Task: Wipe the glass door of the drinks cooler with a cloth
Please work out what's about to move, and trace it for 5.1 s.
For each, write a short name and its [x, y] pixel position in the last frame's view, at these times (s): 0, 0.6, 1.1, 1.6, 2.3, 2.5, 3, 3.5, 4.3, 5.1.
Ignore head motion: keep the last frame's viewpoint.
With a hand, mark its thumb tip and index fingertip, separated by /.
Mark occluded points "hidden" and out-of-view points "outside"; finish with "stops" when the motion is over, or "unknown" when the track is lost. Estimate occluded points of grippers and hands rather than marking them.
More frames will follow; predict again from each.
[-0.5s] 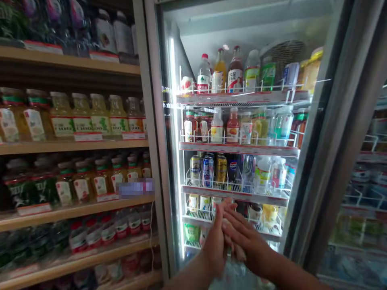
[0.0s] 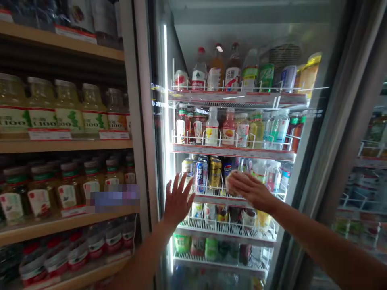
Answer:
small beige cleaning cloth: [233, 184] [240, 129] [193, 162] [192, 179] [182, 134] [200, 167] [215, 182] [214, 160] [213, 177] [203, 195]
left hand: [192, 192]/[194, 178] [192, 190]/[192, 179] [193, 191]/[188, 176] [197, 187]/[202, 174] [189, 149]/[193, 135] [201, 172]/[211, 162] [212, 187]/[227, 181] [220, 174]/[228, 161] [216, 189]/[224, 176] [206, 207]/[215, 196]
right hand: [240, 187]/[228, 182] [240, 142]/[232, 127] [201, 169]/[192, 155] [257, 181]/[261, 166] [261, 184]/[263, 171] [260, 183]/[263, 171] [254, 186]/[263, 171] stops

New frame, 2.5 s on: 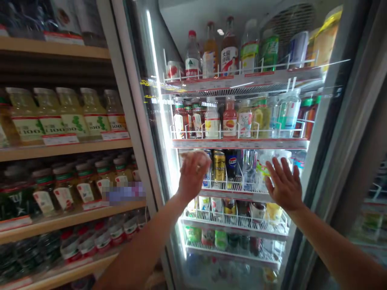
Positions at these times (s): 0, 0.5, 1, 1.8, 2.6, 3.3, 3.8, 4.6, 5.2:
small beige cleaning cloth: [197, 163] [215, 177] [212, 154] [212, 172] [204, 190] [187, 147] [225, 166] [203, 189] [211, 185]
left hand: [198, 167]/[208, 157] [212, 182]/[226, 176] [219, 168]/[226, 154] [216, 184]/[223, 170] [208, 202]/[215, 191] [206, 164]/[201, 147] [230, 181]/[237, 165] [205, 195]/[208, 181] [181, 200]/[181, 176]
right hand: [265, 177]/[267, 164] [258, 180]/[266, 164] [258, 180]/[267, 164] [259, 181]/[268, 165] [260, 181]/[268, 164] [259, 180]/[268, 164] [260, 181]/[268, 165] [261, 181]/[269, 165] [201, 195]/[201, 178]

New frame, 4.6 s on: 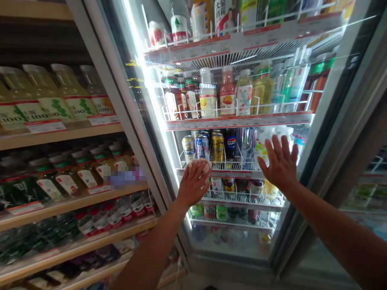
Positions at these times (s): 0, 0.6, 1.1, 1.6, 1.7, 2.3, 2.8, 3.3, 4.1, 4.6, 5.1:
small beige cleaning cloth: [200, 169] [207, 164] [212, 175] [246, 144] [266, 115] [246, 130] [227, 143] [219, 130] [213, 126] [219, 99] [223, 110]
left hand: [203, 175]/[204, 161] [176, 179]/[175, 157] [185, 162]/[182, 148] stops
right hand: [258, 158]/[267, 141] [198, 174]/[196, 158] [216, 178]/[206, 172] [230, 156]/[226, 142] [243, 139]/[234, 126] [244, 139]/[236, 124] [238, 143]/[223, 127] [226, 140]/[212, 124] [221, 136]/[207, 122] [226, 117]/[211, 102] [227, 127]/[216, 111]

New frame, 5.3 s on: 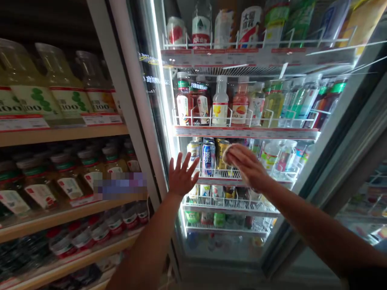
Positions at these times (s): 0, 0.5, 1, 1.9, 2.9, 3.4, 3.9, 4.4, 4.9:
small beige cleaning cloth: [233, 155] [255, 131] [257, 123] [219, 129] [250, 149] [310, 151] [276, 174] [287, 177] [261, 169]
left hand: [198, 171]/[199, 159] [198, 171]/[198, 159] [198, 171]/[199, 159] [198, 171]/[198, 159] [198, 170]/[199, 159] [198, 170]/[198, 158] [278, 197]/[283, 178] [291, 184]/[301, 173] [263, 181]/[274, 169]
right hand: [237, 162]/[231, 152] [256, 145]/[254, 132] [256, 140]/[255, 125] [221, 140]/[216, 122] [252, 160]/[245, 150] [305, 163]/[311, 149] [270, 183]/[282, 170] [311, 185]/[325, 173] [287, 182]/[307, 170]

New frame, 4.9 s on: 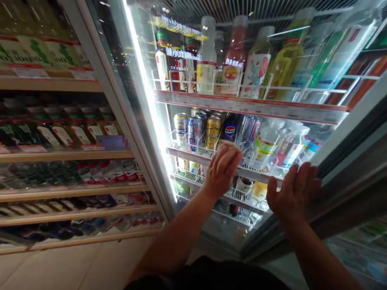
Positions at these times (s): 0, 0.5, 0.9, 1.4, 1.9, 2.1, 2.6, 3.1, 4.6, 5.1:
small beige cleaning cloth: [228, 153] [194, 142] [173, 138] [173, 139] [177, 160] [156, 141] [153, 143] [194, 142] [175, 85] [170, 64]
left hand: [229, 168]/[240, 154] [204, 160]/[202, 146] [186, 154]/[180, 139] [184, 154]/[180, 139] [182, 167]/[178, 154] [167, 153]/[160, 138] [165, 154]/[156, 140] [200, 159]/[204, 144] [175, 107]/[187, 88] [179, 95]/[186, 69]
right hand: [268, 179]/[295, 167] [268, 178]/[293, 167] [269, 179]/[293, 168] [260, 177]/[293, 167] [260, 176]/[291, 167] unknown

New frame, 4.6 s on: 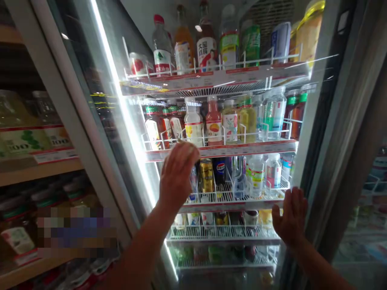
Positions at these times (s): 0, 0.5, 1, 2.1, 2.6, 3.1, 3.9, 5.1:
small beige cleaning cloth: [186, 152] [182, 140] [187, 161] [198, 185] [177, 191] [191, 222] [160, 239] [237, 194]
left hand: [186, 169]/[199, 154] [191, 160]/[199, 142] [196, 177]/[203, 163] [204, 202]/[214, 191] [187, 206]/[190, 193] [190, 226]/[198, 215] [165, 242]/[162, 230] [180, 216]/[172, 204]
right hand: [273, 205]/[289, 193] [274, 206]/[290, 193] [275, 206]/[291, 192] [274, 207]/[290, 193] [276, 208]/[292, 193] [275, 209]/[292, 194] [276, 210]/[292, 195] [240, 211]/[234, 198]

